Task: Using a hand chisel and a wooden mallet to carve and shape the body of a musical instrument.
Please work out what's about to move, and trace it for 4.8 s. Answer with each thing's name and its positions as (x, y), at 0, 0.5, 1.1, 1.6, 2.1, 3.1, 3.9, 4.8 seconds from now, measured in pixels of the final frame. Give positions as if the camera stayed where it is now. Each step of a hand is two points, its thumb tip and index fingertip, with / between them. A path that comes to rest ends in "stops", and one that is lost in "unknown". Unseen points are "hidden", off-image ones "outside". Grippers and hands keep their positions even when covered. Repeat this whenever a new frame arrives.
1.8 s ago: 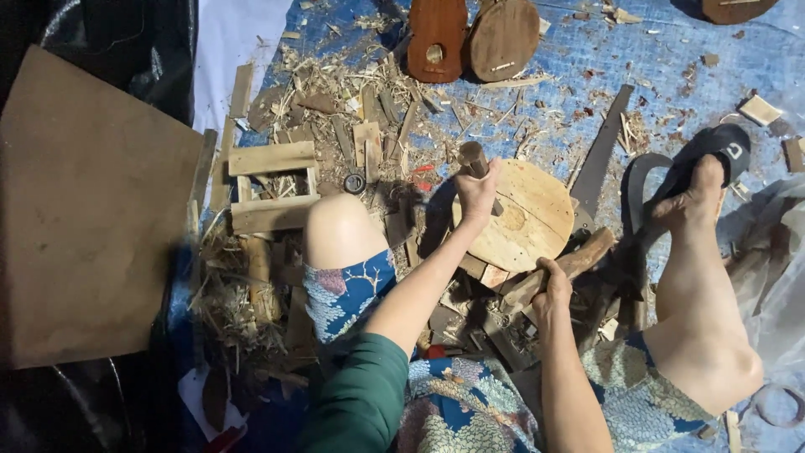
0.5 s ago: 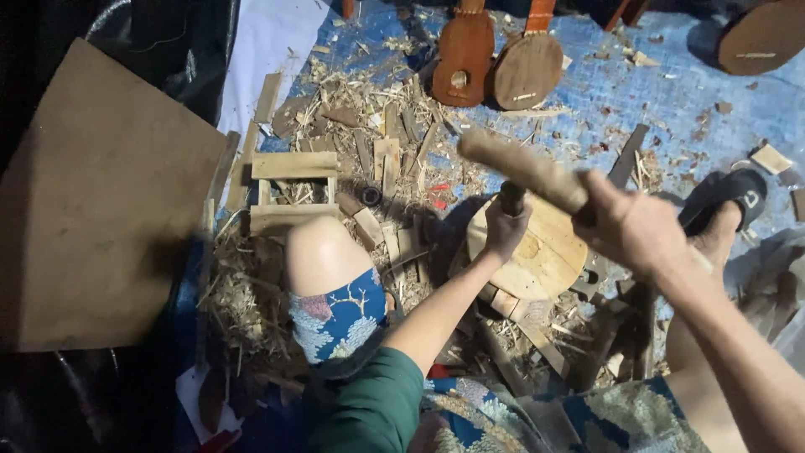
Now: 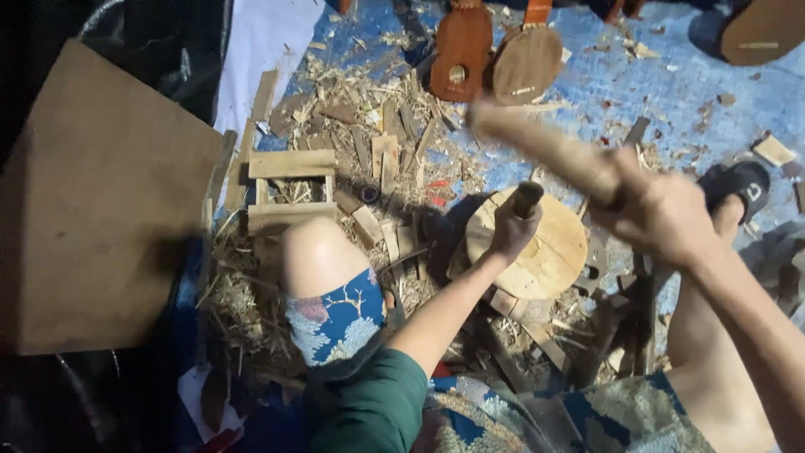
wooden-handled chisel: (523, 209) (516, 208) (514, 208) (500, 194) (465, 213) (475, 199) (483, 191) (513, 207)
wooden club mallet: (589, 172) (615, 158) (617, 151) (627, 227) (593, 267) (580, 272) (574, 272) (564, 197)
left hand: (539, 208)/(537, 204) (528, 208)/(525, 209) (530, 212)/(527, 215) (518, 195)/(515, 197) (472, 191)/(470, 202) (471, 162)/(471, 182) (492, 159)/(488, 172) (534, 199)/(528, 179)
right hand: (603, 205)/(612, 169) (598, 196)/(628, 167) (616, 209)/(644, 175) (584, 246)/(610, 232) (560, 271)/(585, 273) (548, 275)/(572, 274) (543, 284)/(566, 281) (602, 181)/(608, 169)

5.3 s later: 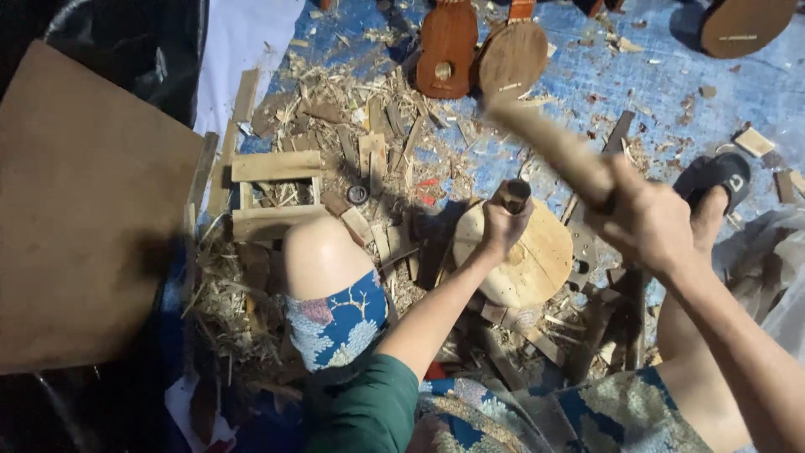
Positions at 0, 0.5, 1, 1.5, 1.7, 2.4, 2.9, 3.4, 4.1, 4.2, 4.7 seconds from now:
wooden-handled chisel: (512, 209) (512, 213) (508, 214) (506, 219) (492, 209) (447, 233) (465, 212) (477, 211) stops
wooden club mallet: (585, 174) (575, 211) (605, 164) (555, 218) (578, 224) (574, 275) stops
left hand: (532, 202)/(526, 188) (529, 208)/(527, 191) (530, 213)/(526, 199) (514, 209)/(513, 212) (511, 198)/(508, 202) (426, 201)/(428, 217) (468, 180)/(461, 188) (496, 194)/(488, 205) stops
right hand: (599, 211)/(616, 178) (609, 200)/(564, 175) (599, 222)/(621, 184) (582, 241)/(585, 218) (553, 253)/(579, 229) (541, 281)/(562, 279) (545, 278)/(565, 278) (541, 278)/(563, 277) stops

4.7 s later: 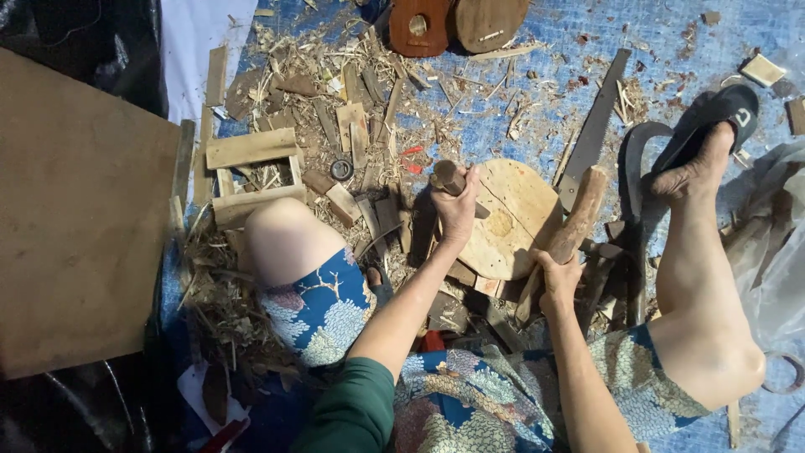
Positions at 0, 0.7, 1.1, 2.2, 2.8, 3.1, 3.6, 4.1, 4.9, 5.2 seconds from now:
wooden-handled chisel: (459, 190) (466, 184) (475, 196) (480, 208) (445, 210) (432, 206) (446, 191) (458, 185) (466, 186) (466, 186)
wooden club mallet: (566, 242) (566, 224) (525, 183) (518, 197) (582, 244) (579, 246) (574, 247) stops
left hand: (476, 168)/(472, 181) (490, 167)/(484, 174) (495, 175)/(484, 175) (498, 191)/(486, 190) (428, 186)/(426, 191) (415, 175)/(417, 191) (450, 161)/(454, 182) (477, 161)/(472, 178) (488, 163)/(481, 179) (485, 162)/(481, 178)
right hand: (530, 252)/(553, 248) (535, 246)/(560, 236) (550, 174)/(550, 167) (542, 209)/(542, 185) (551, 250)/(575, 247) (547, 250)/(572, 249) (542, 253)/(568, 251) stops

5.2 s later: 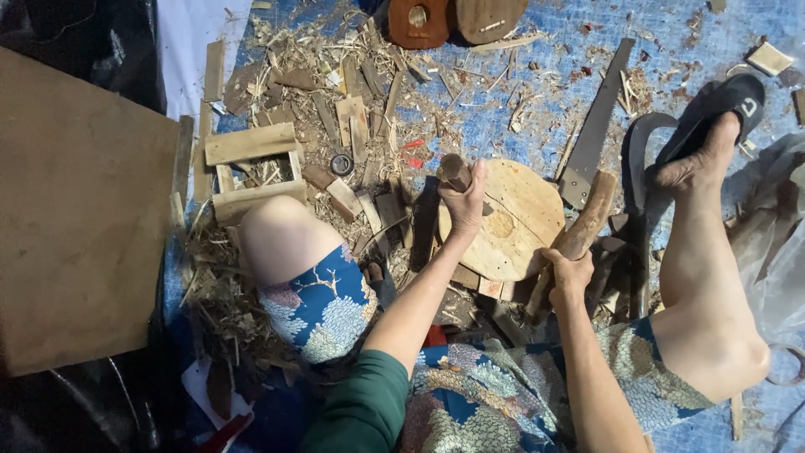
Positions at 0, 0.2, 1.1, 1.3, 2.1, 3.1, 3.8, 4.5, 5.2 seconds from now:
wooden-handled chisel: (464, 185) (464, 186) (472, 187) (482, 192) (493, 200) (461, 182) (431, 190) (446, 185) (452, 167)
wooden club mallet: (574, 242) (574, 242) (580, 237) (580, 184) (558, 189) (597, 228) (576, 237) (584, 232) (582, 225)
left hand: (483, 160)/(479, 177) (483, 160)/(479, 176) (493, 164)/(485, 171) (502, 175)/(499, 178) (513, 189)/(506, 192) (474, 167)/(469, 169) (421, 157)/(424, 175) (453, 154)/(447, 166) (460, 129)/(458, 142)
right hand: (540, 250)/(568, 244) (539, 250)/(567, 245) (548, 249)/(577, 244) (574, 214)/(600, 187) (579, 190)/(586, 184) (563, 241)/(589, 233) (544, 244)/(569, 241) (548, 235)/(573, 235) (548, 232)/(573, 229)

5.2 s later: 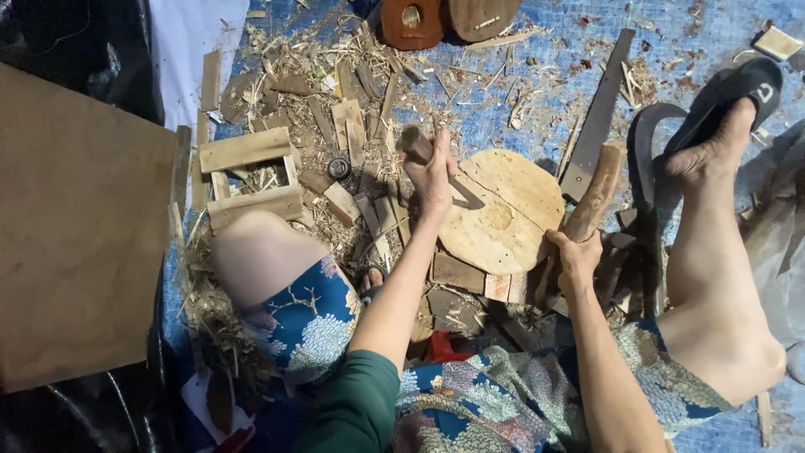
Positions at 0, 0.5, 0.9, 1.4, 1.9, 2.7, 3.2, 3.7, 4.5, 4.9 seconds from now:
wooden-handled chisel: (439, 170) (429, 208) (432, 244) (423, 235) (445, 190) (527, 207) (552, 225) (550, 231) (550, 234) (557, 241)
wooden club mallet: (580, 224) (585, 223) (592, 214) (586, 208) (582, 213) (590, 214) (611, 289) (617, 288) (591, 292) (617, 292)
round pale wooden instrument body: (501, 213) (502, 214) (506, 216) (504, 232) (480, 232) stops
left hand: (445, 130)/(444, 144) (442, 160)/(436, 173) (446, 213)/(442, 217) (440, 235)/(427, 227) (483, 178)/(474, 175) (554, 197)/(544, 207) (587, 217)/(574, 218) (580, 226)/(568, 228) (594, 252)/(579, 238) (589, 240)/(575, 239)
right hand: (545, 232)/(572, 229) (548, 230)/(576, 225) (556, 225)/(584, 218) (553, 224)/(584, 215) (550, 223)/(576, 218) (556, 227)/(581, 222) (577, 300)/(610, 283) (591, 324)/(595, 317) (554, 332)/(583, 312) (581, 334)/(597, 323)

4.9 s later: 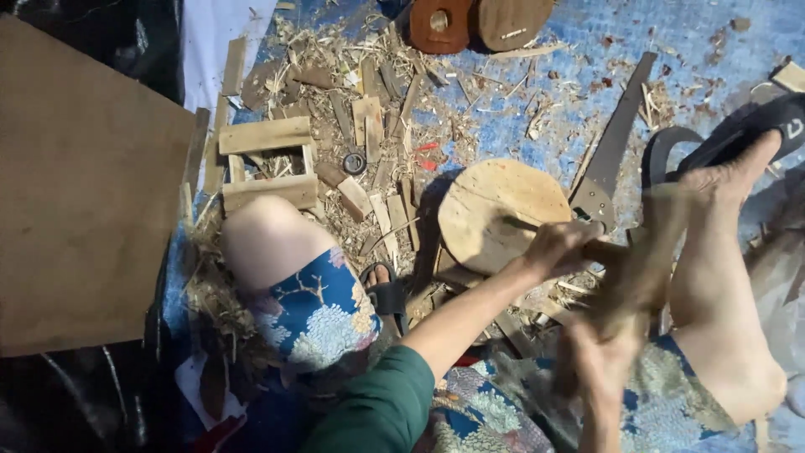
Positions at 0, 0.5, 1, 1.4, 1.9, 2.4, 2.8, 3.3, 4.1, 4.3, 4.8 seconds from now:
wooden-handled chisel: (569, 242) (572, 239) (567, 236) (565, 239) (486, 177) (438, 153) (412, 163) (423, 222) (426, 194) (439, 172) (459, 162)
wooden club mallet: (626, 292) (632, 295) (571, 293) (612, 352) (639, 325) (601, 309) (585, 307) (561, 311) (568, 311) (569, 310) (562, 318)
left hand: (601, 242)/(586, 241) (606, 234)/(593, 236) (595, 238)/(581, 235) (596, 231)/(584, 234) (500, 167)/(504, 177) (437, 129)/(440, 133) (406, 124)/(398, 124) (422, 180)/(421, 187) (422, 156)/(416, 163) (432, 129)/(430, 137) (459, 122)/(462, 146)
right hand: (588, 330)/(605, 322) (596, 325)/(616, 319) (550, 327)/(567, 309) (609, 324)/(612, 323) (597, 320)/(607, 319) (571, 309)/(575, 308) (558, 307)/(565, 305) (543, 305)/(544, 306) (544, 307)/(558, 302) (544, 307)/(555, 304) (545, 313)/(542, 310)

